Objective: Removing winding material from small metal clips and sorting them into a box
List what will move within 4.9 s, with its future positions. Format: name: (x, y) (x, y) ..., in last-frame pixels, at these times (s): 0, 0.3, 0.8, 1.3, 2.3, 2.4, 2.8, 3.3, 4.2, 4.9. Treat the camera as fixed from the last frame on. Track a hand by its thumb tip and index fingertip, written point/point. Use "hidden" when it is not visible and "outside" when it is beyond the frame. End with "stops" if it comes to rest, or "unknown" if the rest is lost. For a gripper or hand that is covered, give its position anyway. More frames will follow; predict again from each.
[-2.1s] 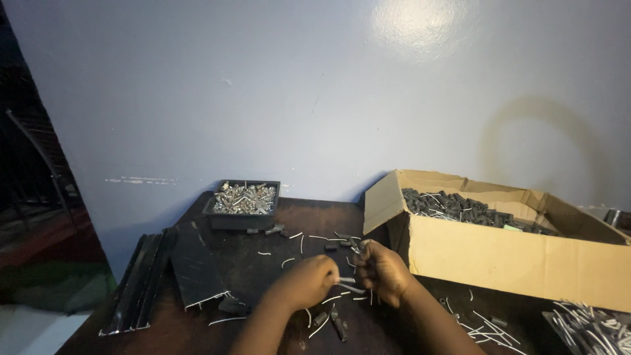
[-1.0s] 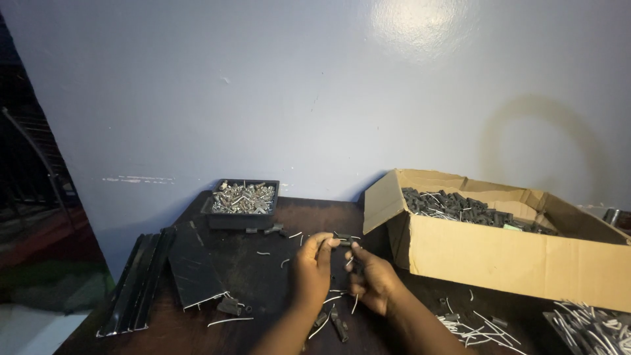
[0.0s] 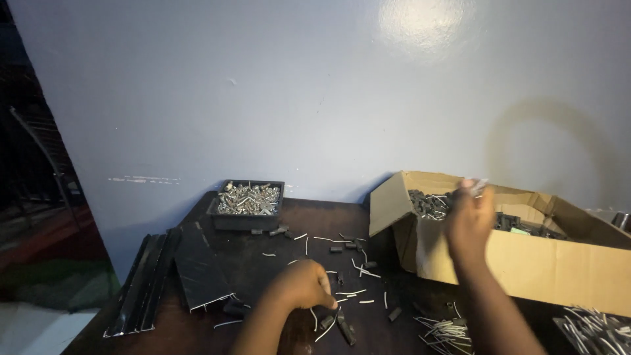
handful of black sleeves with wires: (476, 187) (484, 173) hidden hidden hidden hidden hidden hidden hidden hidden
bunch of white wire pieces: (446, 334) (446, 334) (446, 334) (436, 326) (358, 274) (356, 273) (356, 272) (368, 272) stops
handful of black sleeves: hidden hidden hidden hidden (345, 277) (346, 273) (331, 267) (343, 271) (346, 280) (314, 280)
left hand: (335, 308)/(327, 302) (334, 321)/(328, 312) (333, 294)/(331, 301) (346, 313)/(341, 309) (344, 283)/(352, 279) (346, 281)/(353, 272) (338, 276)/(341, 267) (362, 276)/(352, 274) (351, 280)/(350, 290) (309, 286)/(303, 276)
right hand: (467, 182)/(461, 187) (479, 169)/(476, 176) (411, 213)/(404, 223) (451, 344)/(440, 323) (359, 298)/(358, 284) (356, 294)/(361, 284) (351, 277)/(354, 270) (364, 254)/(364, 252) (372, 247)/(374, 247) (358, 244)/(355, 247)

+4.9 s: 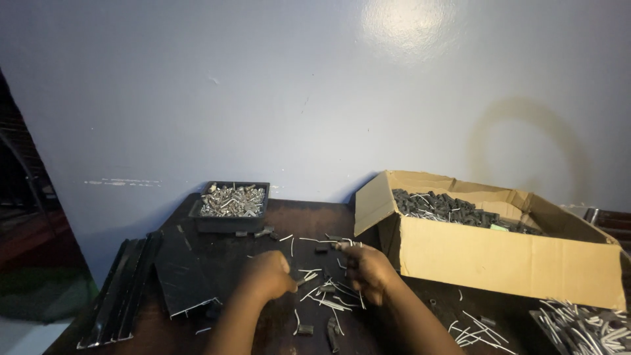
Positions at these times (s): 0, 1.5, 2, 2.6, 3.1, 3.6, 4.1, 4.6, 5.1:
bunch of white wire pieces: (351, 271) (483, 163) hidden hidden hidden hidden hidden hidden hidden
handful of black sleeves: (298, 282) (429, 185) hidden hidden hidden hidden hidden hidden hidden
left hand: (293, 288)/(287, 278) (436, 194)/(433, 190) (439, 203)/(436, 205) (442, 206)/(436, 206) (342, 248)/(338, 247) (306, 280)/(316, 268) (326, 264)/(318, 248) (326, 255)/(317, 242) (338, 287)/(332, 271)
right hand: (342, 245)/(339, 248) (468, 155)/(461, 162) (438, 195)/(441, 194) (439, 188)/(444, 179) (356, 252)/(354, 248) (348, 279)/(338, 268) (336, 265)/(328, 264) (329, 272)/(329, 271) (543, 283)/(530, 280)

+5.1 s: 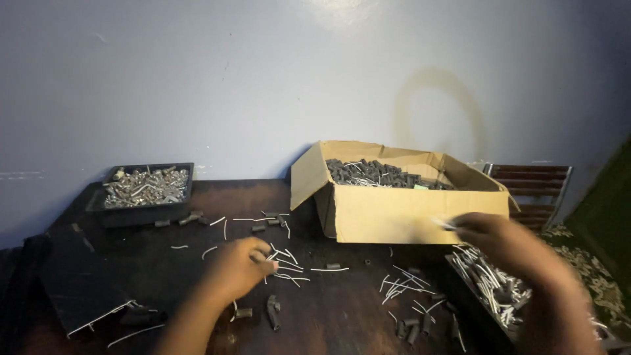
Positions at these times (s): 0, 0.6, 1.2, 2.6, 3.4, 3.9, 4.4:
gathered black sleeves: hidden hidden hidden hidden (266, 279) (280, 268) (277, 262)
left hand: (277, 265)/(269, 250) (411, 312)/(401, 286) (391, 279)/(389, 282) (248, 324)/(249, 299) (261, 290)/(259, 276) (255, 280)/(258, 271) (263, 250)/(255, 246)
right hand: (457, 232)/(447, 232) (533, 265)/(507, 259) (461, 239)/(442, 231) (281, 292)/(273, 290) (265, 293)/(270, 278) (278, 273)/(283, 267) (271, 261)/(274, 266)

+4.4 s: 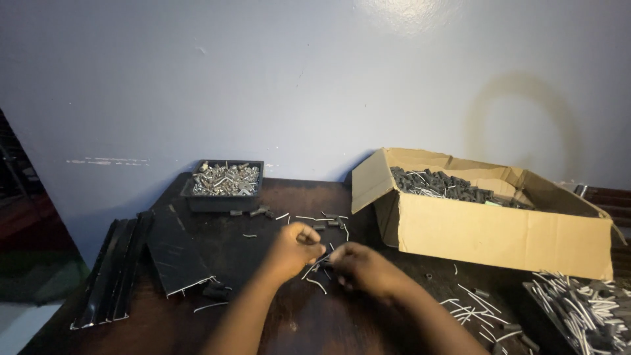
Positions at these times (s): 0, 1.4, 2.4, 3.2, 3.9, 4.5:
gathered black sleeves: (337, 260) (336, 251) (343, 230) (319, 225) (326, 207) (330, 220)
left hand: (324, 248)/(317, 243) (241, 287)/(249, 288) (286, 225)/(273, 199) (264, 220)/(265, 220) (280, 212)/(273, 208) (272, 206)/(266, 210)
right hand: (331, 259)/(334, 264) (332, 267)/(324, 263) (339, 228)/(337, 226) (316, 225)/(318, 222) (325, 213)/(324, 207) (318, 218)/(334, 219)

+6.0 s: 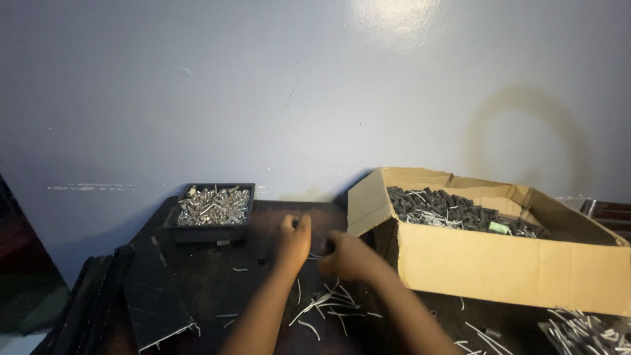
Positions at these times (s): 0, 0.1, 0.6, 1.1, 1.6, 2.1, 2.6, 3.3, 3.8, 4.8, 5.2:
loose white wires and black sleeves: (483, 341) hidden hidden hidden hidden hidden hidden hidden hidden (475, 333) (433, 324)
gathered black sleeves: (330, 247) (346, 228) (448, 192) (432, 196) hidden hidden hidden hidden hidden hidden hidden
few short black sleeves: (295, 223) (314, 218) (421, 193) hidden hidden hidden hidden hidden hidden hidden hidden
left hand: (307, 221)/(304, 222) (314, 204)/(315, 212) (421, 205)/(412, 201) (419, 204)/(426, 195) (353, 221)/(357, 213) (207, 278)/(218, 263) (243, 261)/(236, 237) (238, 258)/(242, 251) (337, 261)/(315, 236) (456, 336)/(463, 342) (416, 322)/(416, 310)
right hand: (317, 265)/(327, 251) (330, 248)/(337, 236) (430, 195)/(445, 188) (422, 196)/(426, 193) (385, 195)/(392, 170) (296, 268)/(297, 256) (305, 269)/(295, 259) (287, 240)/(270, 235) (352, 193)/(343, 194) (493, 345)/(471, 313) outside/(492, 323)

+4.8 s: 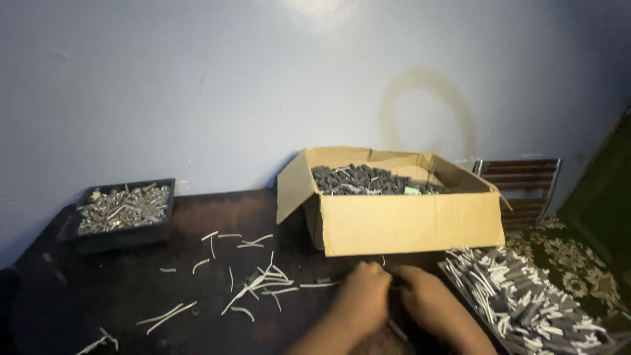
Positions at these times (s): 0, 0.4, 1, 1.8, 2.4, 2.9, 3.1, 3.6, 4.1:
cluster of white wires and sleeves: (261, 283) (261, 283) (267, 281) (282, 277) (280, 279) (282, 274) (267, 287) (267, 287) (283, 278)
loose white wires and black sleeves: (392, 284) (356, 284) (335, 280) hidden hidden hidden hidden hidden hidden
left hand: (376, 290)/(382, 294) (340, 285)/(340, 274) (261, 279)/(228, 260) (280, 294)/(278, 288) (266, 272)/(266, 269) (278, 269)/(275, 266) (260, 248)/(256, 250) (255, 254)/(268, 254) (286, 301)/(285, 285)
right hand: (405, 291)/(387, 268) (393, 308)/(403, 272) (301, 321)/(332, 271) (306, 271)/(294, 262) (295, 265)/(283, 256) (300, 266)/(283, 256) (291, 261)/(281, 248) (289, 290)/(313, 279) (292, 280)/(302, 285)

